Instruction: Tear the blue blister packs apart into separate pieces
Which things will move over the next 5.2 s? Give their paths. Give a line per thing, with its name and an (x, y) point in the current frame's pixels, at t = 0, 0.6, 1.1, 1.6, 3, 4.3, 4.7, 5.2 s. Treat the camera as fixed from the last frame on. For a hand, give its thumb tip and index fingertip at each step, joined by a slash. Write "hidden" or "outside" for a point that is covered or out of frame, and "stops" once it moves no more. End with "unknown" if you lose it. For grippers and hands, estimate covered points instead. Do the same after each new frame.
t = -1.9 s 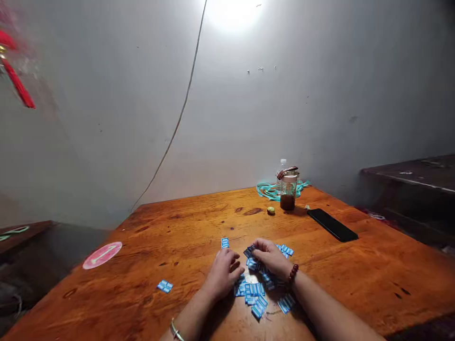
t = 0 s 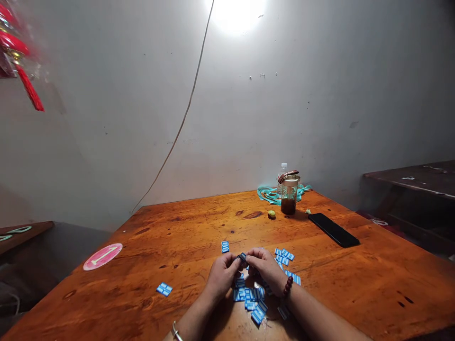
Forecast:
stack of blue blister packs: (242, 259) (243, 259) (233, 252) (234, 256) (240, 257) (232, 251) (234, 253) (239, 256)
left hand: (243, 257)/(243, 263) (245, 263)/(244, 264) (233, 251)/(233, 253) (235, 254)/(235, 258) (242, 260)/(239, 261) (231, 250)/(231, 251) (235, 253)/(235, 253) (242, 258)/(241, 262)
right hand: (244, 256)/(244, 262) (246, 256)/(246, 261) (244, 284)/(237, 274) (247, 280)/(242, 283) (247, 256)/(245, 254) (245, 302)/(243, 288) (243, 293)/(240, 292) (246, 256)/(248, 261)

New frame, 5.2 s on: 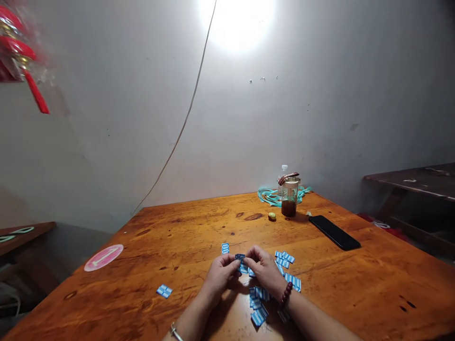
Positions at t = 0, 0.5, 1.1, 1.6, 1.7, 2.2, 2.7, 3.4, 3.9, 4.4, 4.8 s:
stack of blue blister packs: (240, 259) (241, 260) (242, 262) (241, 264) (240, 264) (240, 270) (242, 261) (242, 260) (244, 259) (243, 261) (242, 257)
left hand: (242, 260)/(241, 264) (242, 260)/(242, 264) (244, 262)/(244, 269) (237, 255)/(244, 262) (238, 257)/(243, 263) (240, 262)/(246, 265) (245, 265)/(244, 253) (245, 265)/(244, 258) (242, 263)/(243, 266) (242, 260)/(241, 265) (240, 258)/(240, 261)
right hand: (246, 258)/(248, 264) (245, 257)/(247, 262) (245, 259)/(245, 259) (246, 260)/(247, 261) (246, 261)/(247, 262) (245, 266)/(237, 263) (248, 257)/(246, 257) stops

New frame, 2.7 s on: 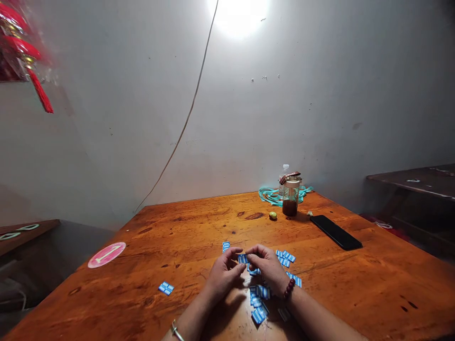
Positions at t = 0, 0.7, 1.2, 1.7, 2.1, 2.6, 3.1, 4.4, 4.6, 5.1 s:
left hand: (246, 263)/(244, 251) (246, 262)/(245, 256) (243, 261)/(244, 263) (243, 258)/(242, 263) (240, 256)/(240, 259) (242, 259)/(242, 264) (242, 255)/(243, 258) (245, 260)/(243, 266) (242, 257)/(242, 260) (240, 255)/(241, 259)
right hand: (248, 255)/(247, 255) (249, 257)/(249, 256) (250, 257)/(249, 255) (248, 256)/(246, 255) (246, 253)/(247, 255) (246, 258)/(244, 253) (246, 252)/(248, 257) (245, 258)/(247, 261) (243, 270)/(240, 248) (244, 266)/(241, 249)

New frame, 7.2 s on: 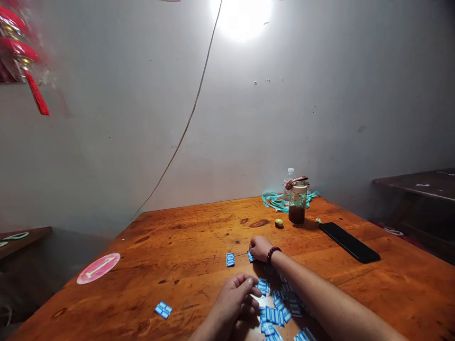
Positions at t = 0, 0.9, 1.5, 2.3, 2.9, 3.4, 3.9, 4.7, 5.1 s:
stack of blue blister packs: hidden (263, 286) (263, 286) (263, 286) (263, 286) (263, 286) (263, 295) (251, 267) (248, 265)
left hand: (254, 276)/(256, 283) (232, 259)/(235, 261) (256, 270)/(255, 263) (256, 260)/(254, 250) (261, 255)/(260, 247) (253, 276)/(258, 276) (252, 275)/(256, 275) (251, 266)/(253, 272) (250, 265)/(253, 266)
right hand: (255, 252)/(251, 254) (279, 241)/(276, 239) (275, 258)/(272, 263) (276, 254)/(272, 259) (276, 262)/(272, 265) (270, 290)/(267, 291) (277, 313)/(274, 310) (259, 270)/(261, 270) (254, 261)/(259, 266)

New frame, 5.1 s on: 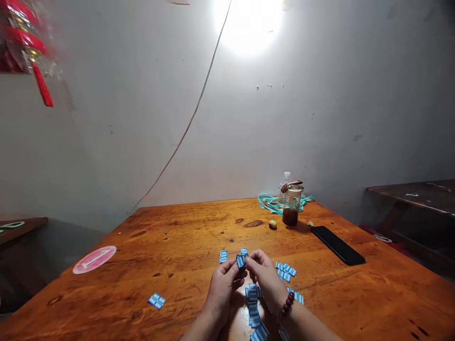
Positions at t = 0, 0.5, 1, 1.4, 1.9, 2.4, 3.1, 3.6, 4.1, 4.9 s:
stack of blue blister packs: (240, 261) (243, 261) (241, 267) (237, 263) (239, 269) (244, 272) (246, 273) (239, 269) (240, 271) (237, 267)
left hand: (241, 262)/(245, 263) (245, 264)/(247, 265) (241, 262)/(242, 271) (236, 260)/(237, 260) (241, 263)/(240, 268) (247, 271)/(242, 275) (249, 270)/(249, 272) (242, 264)/(241, 268) (244, 265)/(240, 271) (239, 262)/(238, 265)
right hand: (246, 258)/(250, 263) (245, 263)/(250, 271) (243, 267)/(246, 273) (251, 274)/(250, 273) (258, 281)/(254, 282) (249, 271)/(246, 271) (248, 270)/(250, 270) (253, 282)/(249, 277) (255, 270)/(253, 272) (255, 281)/(250, 276)

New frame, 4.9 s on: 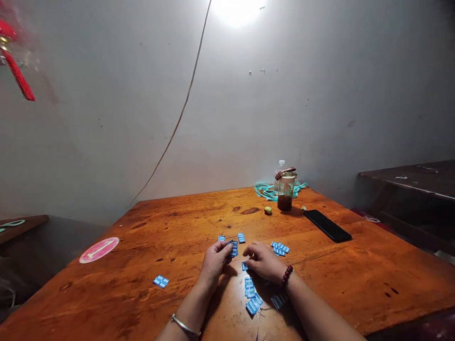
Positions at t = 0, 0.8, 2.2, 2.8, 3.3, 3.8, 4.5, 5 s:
stack of blue blister packs: (233, 248) (237, 250) (242, 254) (238, 250) (237, 251) (237, 251) (228, 245) (232, 245)
left hand: (234, 244)/(234, 247) (238, 247)/(237, 253) (245, 252)/(245, 257) (238, 247)/(240, 251) (239, 247)/(240, 251) (239, 247)/(238, 252) (230, 242)/(230, 243) (233, 244)/(232, 244)
right hand: (249, 259)/(245, 256) (244, 249)/(243, 253) (245, 247)/(246, 252) (279, 244)/(277, 246) (281, 251)/(277, 249) (281, 249)/(281, 248) (230, 242)/(232, 248) (237, 243)/(239, 247)

